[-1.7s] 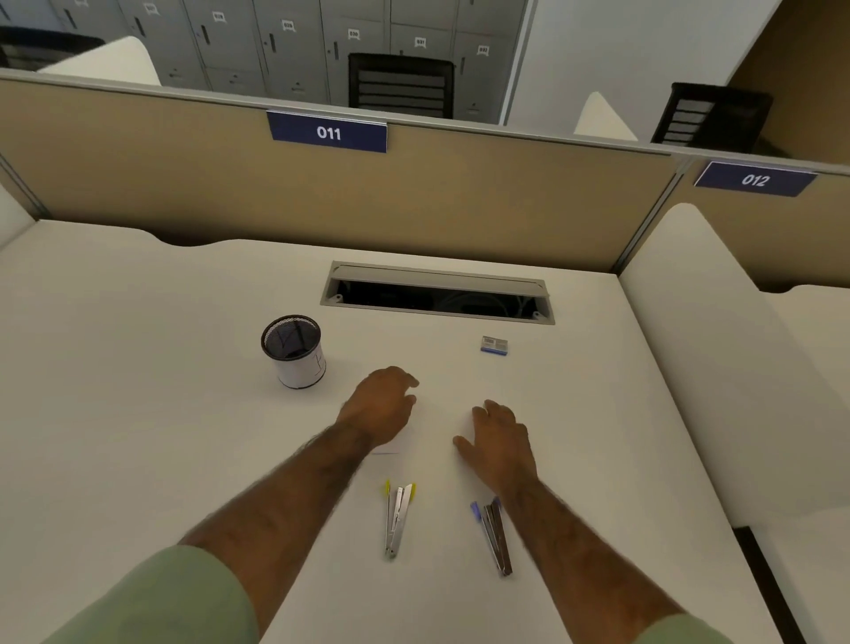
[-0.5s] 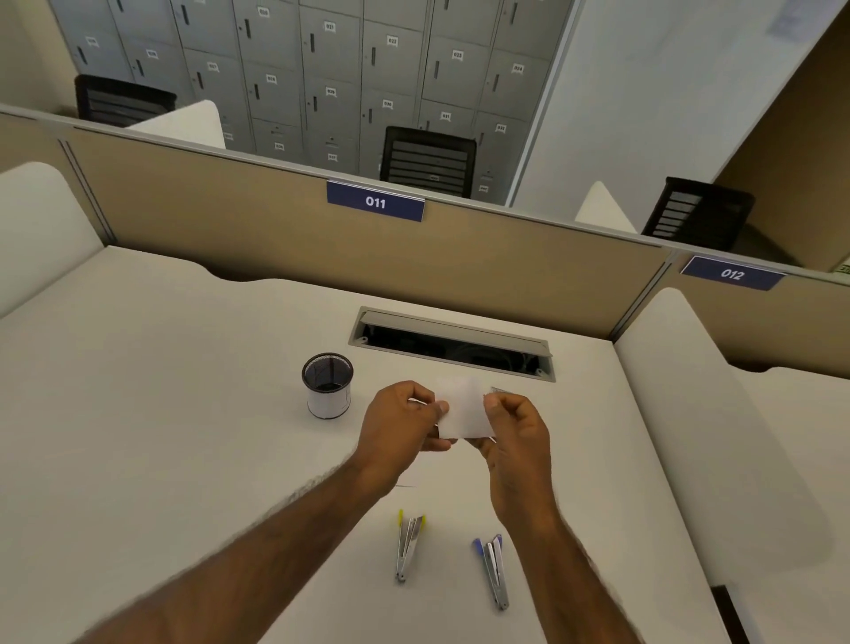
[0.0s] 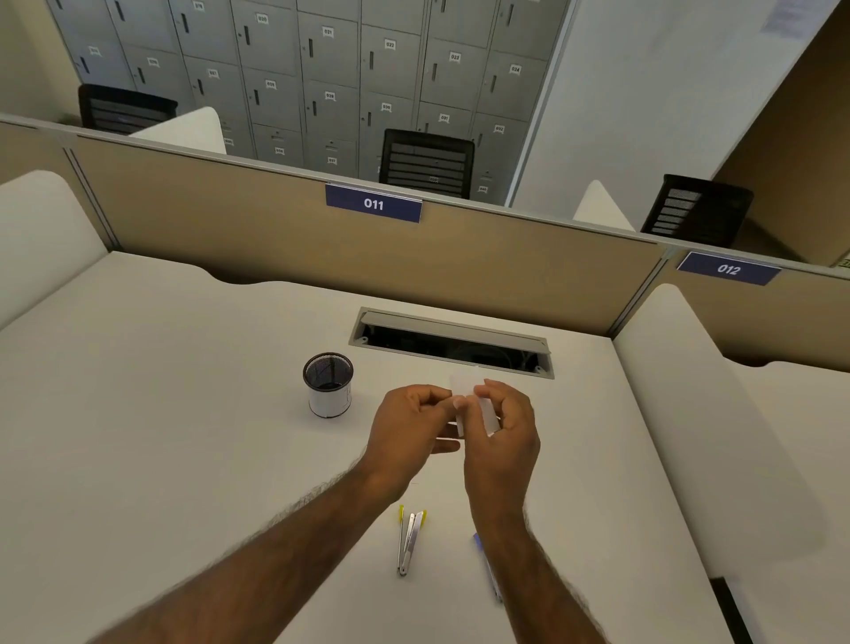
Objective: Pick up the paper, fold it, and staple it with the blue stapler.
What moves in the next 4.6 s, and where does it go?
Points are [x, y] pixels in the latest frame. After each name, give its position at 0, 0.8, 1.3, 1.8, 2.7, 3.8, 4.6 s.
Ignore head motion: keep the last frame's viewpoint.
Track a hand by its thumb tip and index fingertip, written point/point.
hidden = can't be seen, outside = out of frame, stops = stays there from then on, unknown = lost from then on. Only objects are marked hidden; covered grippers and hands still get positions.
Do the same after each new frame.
small white paper: [473, 405] [471, 432] [471, 436] [465, 454] [449, 450] [449, 432] [455, 418]
blue stapler: [487, 568] [487, 568] [487, 568] [487, 568] [487, 568] [487, 568] [516, 477]
left hand: [458, 394]/[461, 402] [455, 417]/[453, 422] [455, 419]/[452, 425] [457, 417]/[460, 417] [453, 404]/[454, 404] [435, 419]/[433, 426] [443, 404]/[440, 411]
right hand: [472, 396]/[481, 385] [479, 421]/[486, 415] [488, 419]/[485, 425] [476, 430]/[475, 440] [471, 453]/[460, 468] [482, 526]/[510, 520] [514, 440]/[484, 451]

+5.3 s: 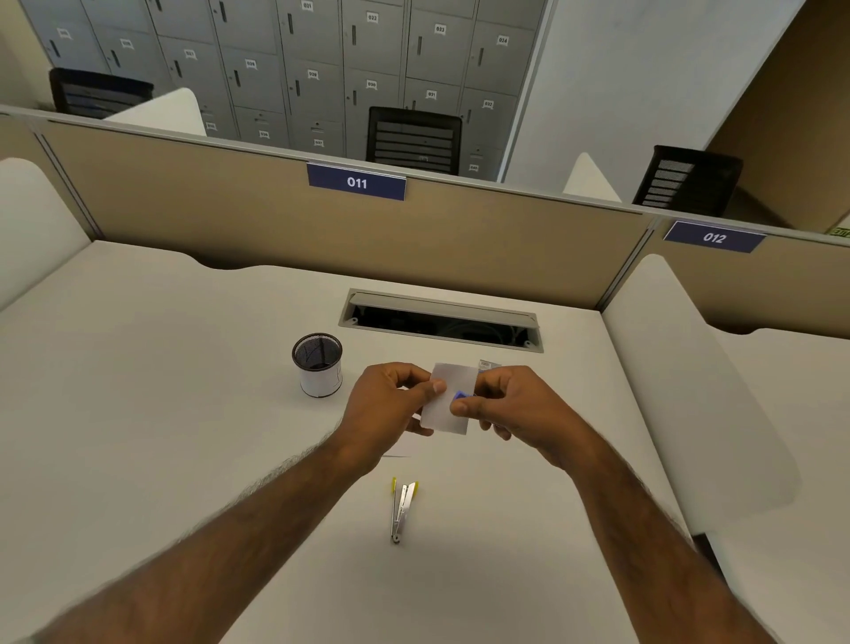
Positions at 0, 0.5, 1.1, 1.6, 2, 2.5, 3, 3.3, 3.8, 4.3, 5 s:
small white paper: [450, 397] [451, 401] [447, 395] [445, 393] [445, 392] [449, 301] [475, 180] [488, 183] [474, 165] [468, 200] [431, 294]
blue stapler: [473, 401] [468, 401] [477, 416] [489, 507] [487, 510] [487, 519] stops
left hand: [437, 381]/[434, 385] [438, 384]/[433, 389] [434, 381]/[429, 386] [433, 383]/[426, 389] [434, 382]/[429, 388] [437, 303]/[432, 301] [458, 189]/[452, 195] [462, 189]/[437, 187] [480, 159]/[482, 173] [456, 189]/[455, 179] [355, 399]/[350, 385]
right hand: [449, 398]/[456, 397] [446, 393]/[455, 390] [463, 390]/[460, 397] [476, 499]/[489, 516] [475, 509]/[490, 514] [486, 380]/[479, 396] [480, 180]/[483, 172] [494, 171]/[506, 162] [459, 191]/[478, 169] [504, 191]/[505, 184] [463, 287]/[459, 283]

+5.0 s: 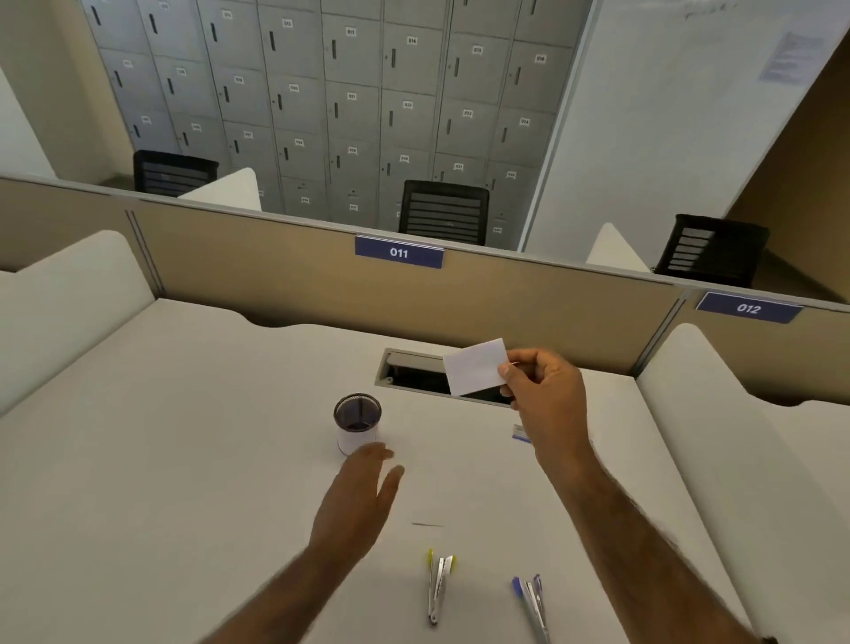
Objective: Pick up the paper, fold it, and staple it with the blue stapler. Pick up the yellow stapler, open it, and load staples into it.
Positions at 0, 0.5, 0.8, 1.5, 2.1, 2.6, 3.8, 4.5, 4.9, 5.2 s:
small white paper: [475, 368] [377, 392] [353, 397] [346, 417] [356, 418] stops
yellow stapler: [438, 587] [438, 587] [438, 587] [438, 587] [438, 587] [435, 570] [460, 525] [470, 511] [469, 499] [462, 507]
left hand: [399, 468]/[393, 452] [364, 553]/[342, 513] [366, 553]/[342, 512] [366, 554]/[341, 515] [363, 553]/[340, 509] [380, 562]/[374, 539] [456, 504]/[460, 492] [422, 493]/[425, 468] [405, 489]/[413, 471] [408, 493]/[414, 475]
right hand: [509, 364]/[504, 361] [397, 379]/[393, 386] [375, 388]/[368, 392] [361, 406]/[356, 400] [429, 557]/[455, 538] [426, 582]/[445, 549] [458, 512]/[458, 473] [507, 505]/[521, 484] [526, 527]/[527, 509] [477, 524]/[469, 486]

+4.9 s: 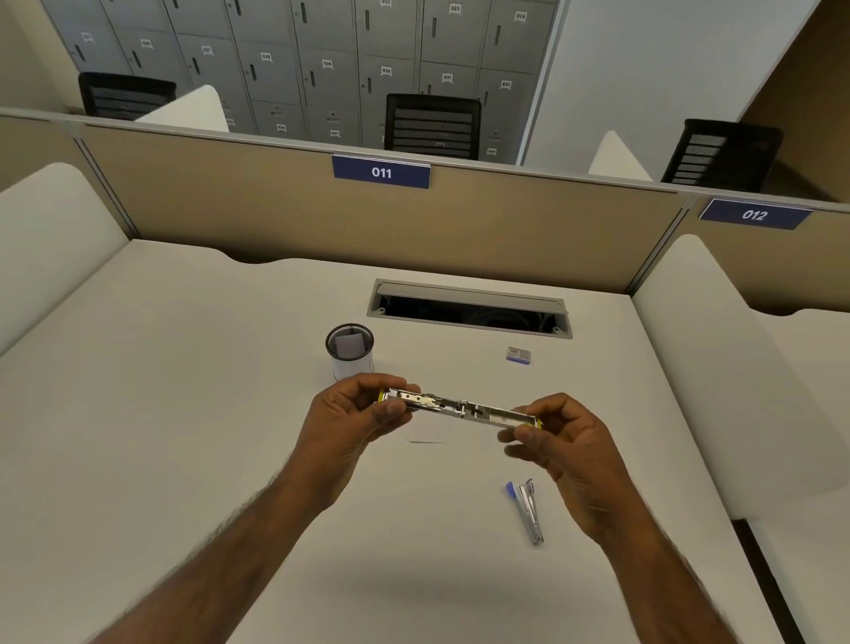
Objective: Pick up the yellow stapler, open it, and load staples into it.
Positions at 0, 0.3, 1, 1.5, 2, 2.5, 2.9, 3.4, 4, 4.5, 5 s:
yellow stapler: [461, 409] [453, 417] [416, 409] [411, 407] [426, 390] [439, 389] [449, 363] [450, 349] [430, 470] [418, 496] [416, 506]
left hand: [397, 404]/[404, 387] [399, 408]/[405, 391] [406, 405]/[409, 392] [396, 409]/[400, 395] [395, 391]/[396, 375] [417, 389]/[416, 374] [428, 412]/[434, 381] [413, 410]/[433, 372] [404, 474]/[401, 464] [397, 501]/[397, 489] [391, 505]/[393, 495]
right hand: [518, 433]/[520, 418] [469, 433]/[461, 397] [428, 424]/[407, 406] [427, 408]/[431, 408] [462, 385]/[459, 380] [477, 384]/[455, 392] [477, 368]/[459, 361] [468, 358]/[447, 347] [460, 467]/[455, 471] [444, 495]/[439, 497] [439, 504]/[436, 506]

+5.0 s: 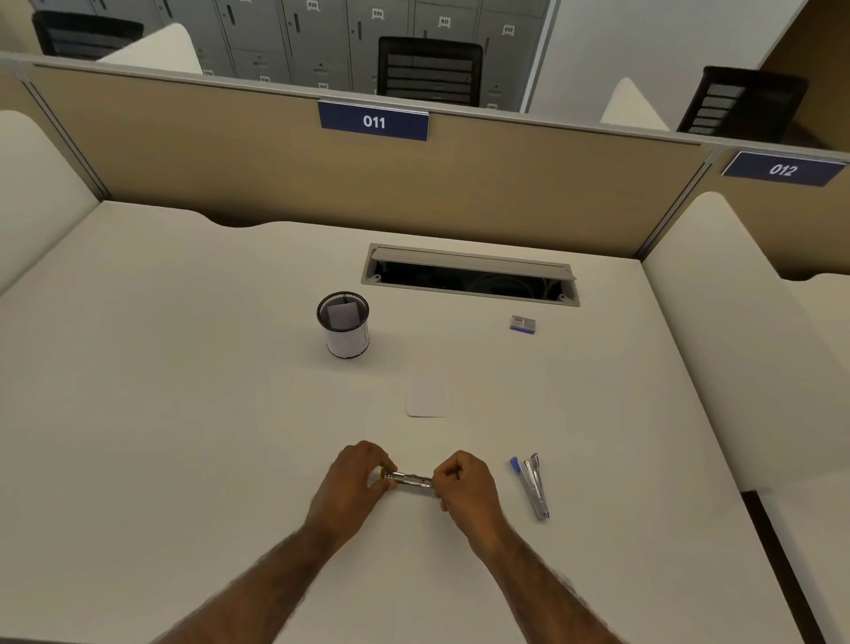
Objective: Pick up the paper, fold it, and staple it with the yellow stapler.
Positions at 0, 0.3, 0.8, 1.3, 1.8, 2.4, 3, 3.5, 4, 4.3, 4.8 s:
yellow stapler: [417, 481] [413, 487] [436, 490] stops
small staple box: [522, 324] [522, 324] [522, 324] [522, 324] [522, 324] [522, 324] [522, 324] [521, 325] [480, 346] [435, 376] [409, 395]
left hand: [391, 481]/[393, 472] [393, 484]/[394, 475] [347, 427]/[316, 389] [352, 430]/[321, 398] [353, 437]/[322, 407] [348, 431]/[319, 394] [467, 338]/[466, 329] [501, 326]/[497, 319] [470, 344]/[464, 341] [422, 375]/[414, 378] [387, 392]/[391, 397]
right hand: [442, 481]/[438, 483] [430, 475]/[440, 491] [457, 408]/[443, 401] [347, 304]/[342, 299] [339, 314]/[337, 302] [420, 308]/[414, 308] [529, 343]/[540, 326] [528, 333]/[533, 319] [491, 358]/[485, 344] [452, 395]/[443, 370] [434, 393]/[425, 379]

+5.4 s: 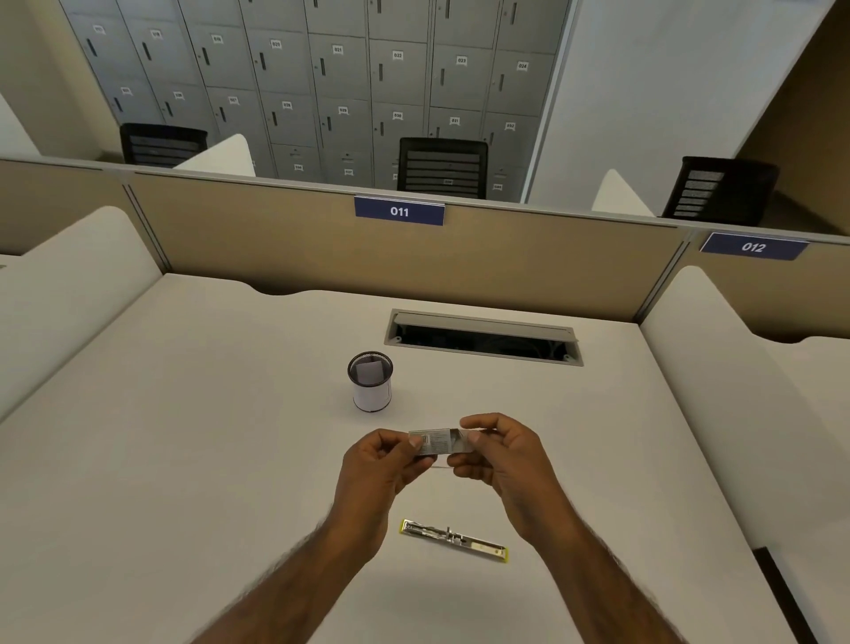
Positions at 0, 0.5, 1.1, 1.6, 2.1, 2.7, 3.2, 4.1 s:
small staple box: [440, 441] [430, 438] [435, 437] [431, 431] [432, 427] [430, 425] [431, 420] [441, 426]
left hand: [416, 440]/[418, 444] [416, 440]/[410, 442] [424, 437]/[417, 441] [421, 427]/[412, 431] [423, 419]/[414, 423] [415, 423]/[411, 429] [414, 419]/[413, 423] [425, 423]/[421, 428]
right hand: [472, 434]/[462, 427] [448, 440]/[458, 441] [463, 429]/[457, 445] [454, 430]/[447, 438] [452, 433]/[441, 436] [460, 425]/[449, 431] [471, 425]/[465, 424] [469, 422]/[459, 414]

